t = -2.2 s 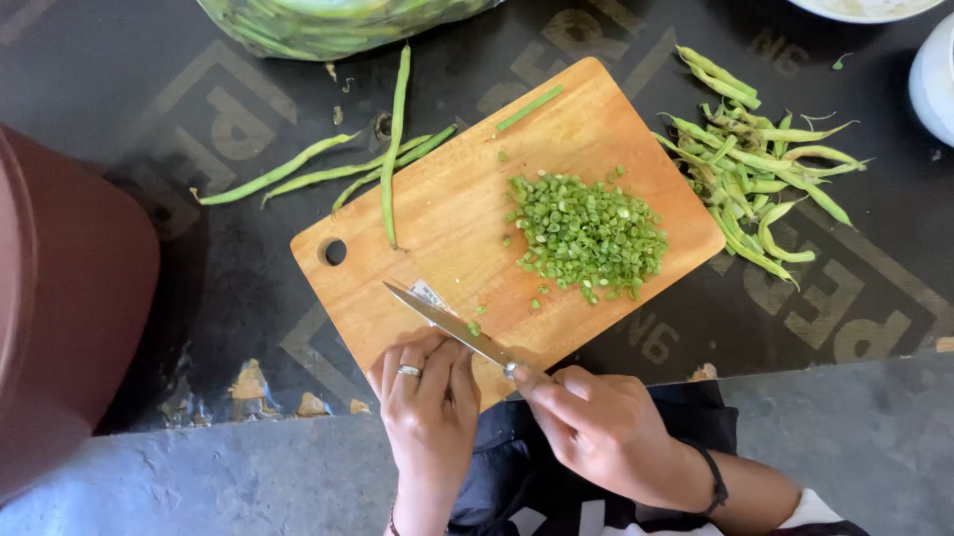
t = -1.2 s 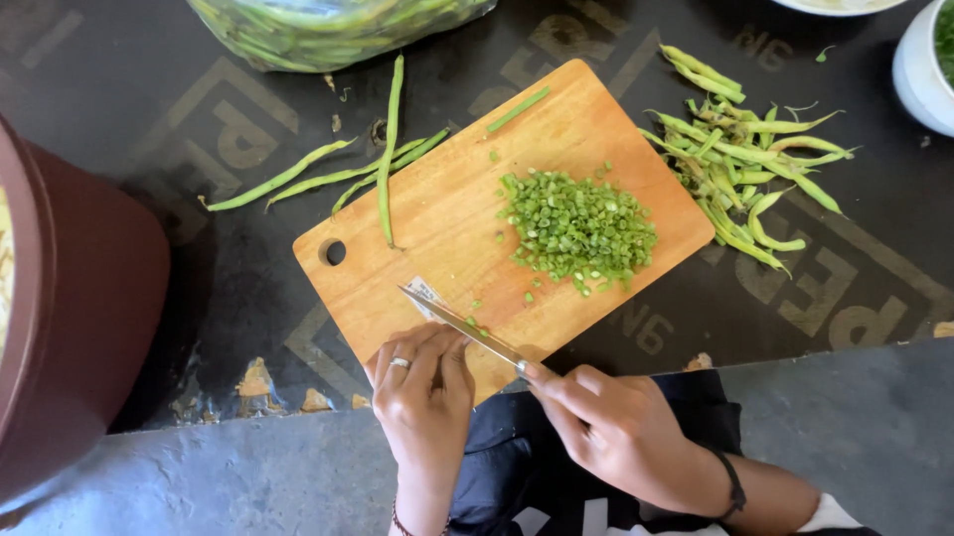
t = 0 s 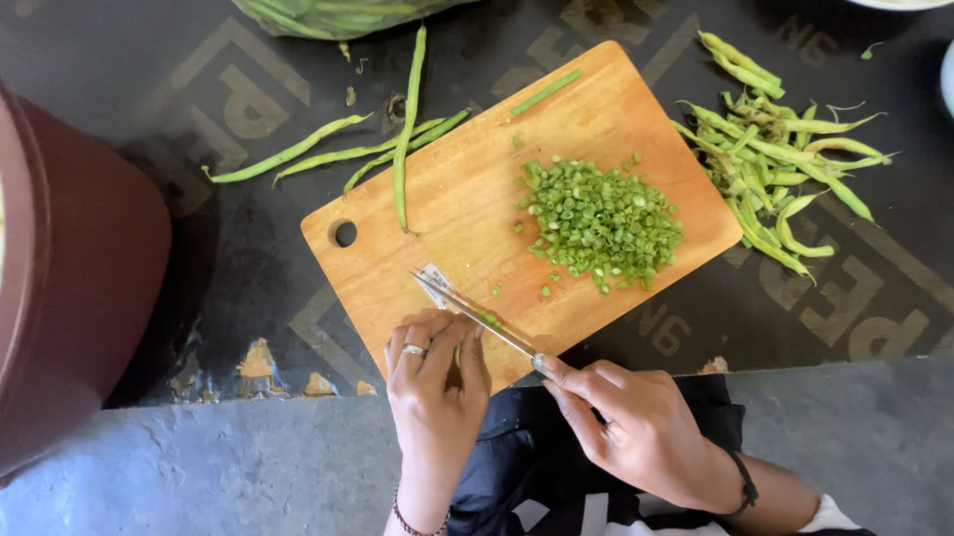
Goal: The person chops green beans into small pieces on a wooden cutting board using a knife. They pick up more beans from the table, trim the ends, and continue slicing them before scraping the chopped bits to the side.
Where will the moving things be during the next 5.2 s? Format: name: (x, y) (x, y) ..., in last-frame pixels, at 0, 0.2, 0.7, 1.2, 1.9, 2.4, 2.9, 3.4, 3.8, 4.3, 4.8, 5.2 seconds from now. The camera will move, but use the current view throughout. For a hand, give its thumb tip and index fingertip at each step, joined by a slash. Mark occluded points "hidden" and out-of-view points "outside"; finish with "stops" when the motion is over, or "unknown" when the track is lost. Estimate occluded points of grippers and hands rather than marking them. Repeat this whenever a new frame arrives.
steel kitchen knife: (510, 339) (504, 333) (513, 332) (503, 339) (501, 330) (517, 330) (503, 339) (480, 327) (495, 335) (538, 298) (533, 286) (513, 338)
right hand: (554, 392)/(545, 365) (545, 379)/(540, 354) (552, 380)/(547, 351) (548, 391)/(540, 362) (540, 376)/(536, 354) (558, 377)/(550, 348) (550, 387)/(539, 358) (529, 377)/(517, 358) (540, 381)/(531, 354) (576, 351)/(571, 320) (570, 339)/(566, 308) (558, 388)/(549, 357)

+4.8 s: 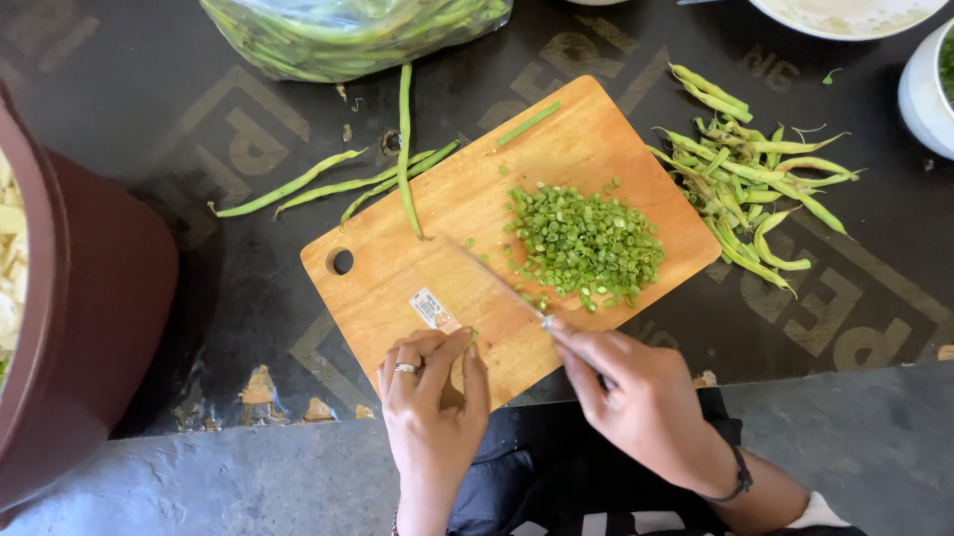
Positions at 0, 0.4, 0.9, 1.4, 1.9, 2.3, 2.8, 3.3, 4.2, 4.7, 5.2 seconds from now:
steel kitchen knife: (525, 304) (508, 354) (500, 356) (486, 347) (501, 358) (516, 356) (509, 359) (477, 339) (535, 339) (544, 330) (511, 358)
right hand: (562, 354)/(557, 324) (552, 402)/(543, 372) (543, 404)/(533, 374) (526, 400)/(519, 368) (539, 411)/(531, 377) (555, 400)/(548, 371) (552, 405)/(544, 380) (518, 390)/(506, 361) (574, 388)/(565, 359) (580, 375)/(575, 345) (556, 405)/(548, 377)

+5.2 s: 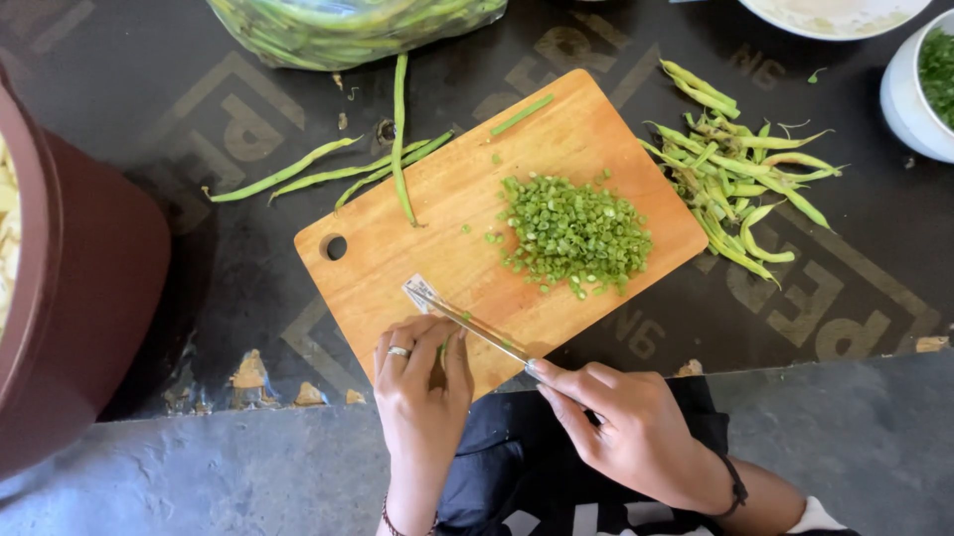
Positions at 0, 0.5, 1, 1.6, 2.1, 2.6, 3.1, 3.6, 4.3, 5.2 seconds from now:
steel kitchen knife: (504, 348) (473, 329) (511, 345) (510, 336) (476, 285) (493, 229) (526, 231) (507, 240) (798, 72) (504, 330)
short green bean piece: (444, 356) (440, 354) (443, 346) (434, 342) (426, 323) (444, 321) (508, 304) (500, 315) (476, 324) (456, 350)
left hand: (456, 335)/(451, 326) (453, 336)/(449, 327) (453, 334)/(451, 326) (442, 338)/(440, 330) (431, 322)/(436, 308) (453, 319)/(452, 304) (524, 299)/(521, 283) (508, 319)/(504, 311) (486, 322)/(479, 306) (466, 331)/(462, 320)
right hand: (548, 394)/(541, 366) (516, 381)/(502, 353) (560, 394)/(546, 368) (546, 377)/(537, 348) (510, 332)/(512, 309) (514, 264)/(518, 235) (538, 289)/(540, 274) (542, 297)/(561, 307) (778, 139)/(793, 140) (542, 382)/(529, 338)

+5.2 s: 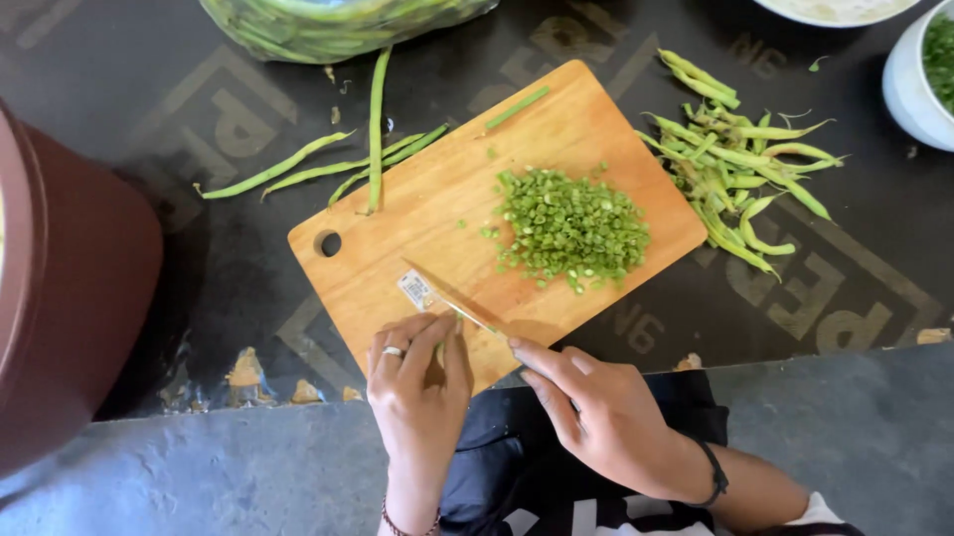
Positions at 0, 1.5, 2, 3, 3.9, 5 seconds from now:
steel kitchen knife: (492, 329) (480, 334) (463, 323) (475, 329) (469, 328) (464, 324)
right hand: (532, 383)/(517, 338) (528, 387)/(506, 348) (516, 379)/(478, 332) (526, 384)/(499, 342) (521, 382)/(495, 341) (513, 377)/(488, 333)

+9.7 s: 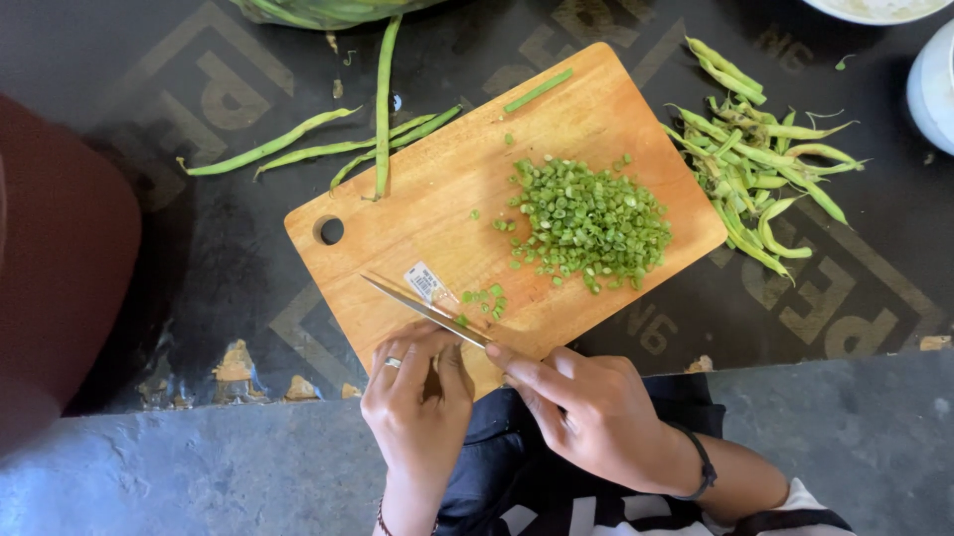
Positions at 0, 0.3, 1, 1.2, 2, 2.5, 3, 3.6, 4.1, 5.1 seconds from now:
steel kitchen knife: (462, 332) (453, 325) (466, 333) (465, 335) (452, 321) (473, 338) (474, 348) (464, 334) (443, 319) (557, 286)
left hand: (444, 346)/(447, 338) (449, 348)/(448, 341) (441, 346)/(445, 343) (434, 343)/(445, 344) (441, 341)/(430, 382) (430, 342)/(432, 354) (437, 342)/(431, 347) (431, 338)/(431, 347) (437, 332)/(421, 366) (493, 301)/(491, 300)
right hand: (520, 384)/(494, 345) (516, 386)/(482, 342) (520, 389)/(499, 350) (519, 392)/(496, 354) (498, 377)/(477, 331) (519, 388)/(500, 348) (517, 398)/(502, 358) (508, 394)/(491, 352) (488, 376)/(465, 333) (575, 331)/(571, 286)

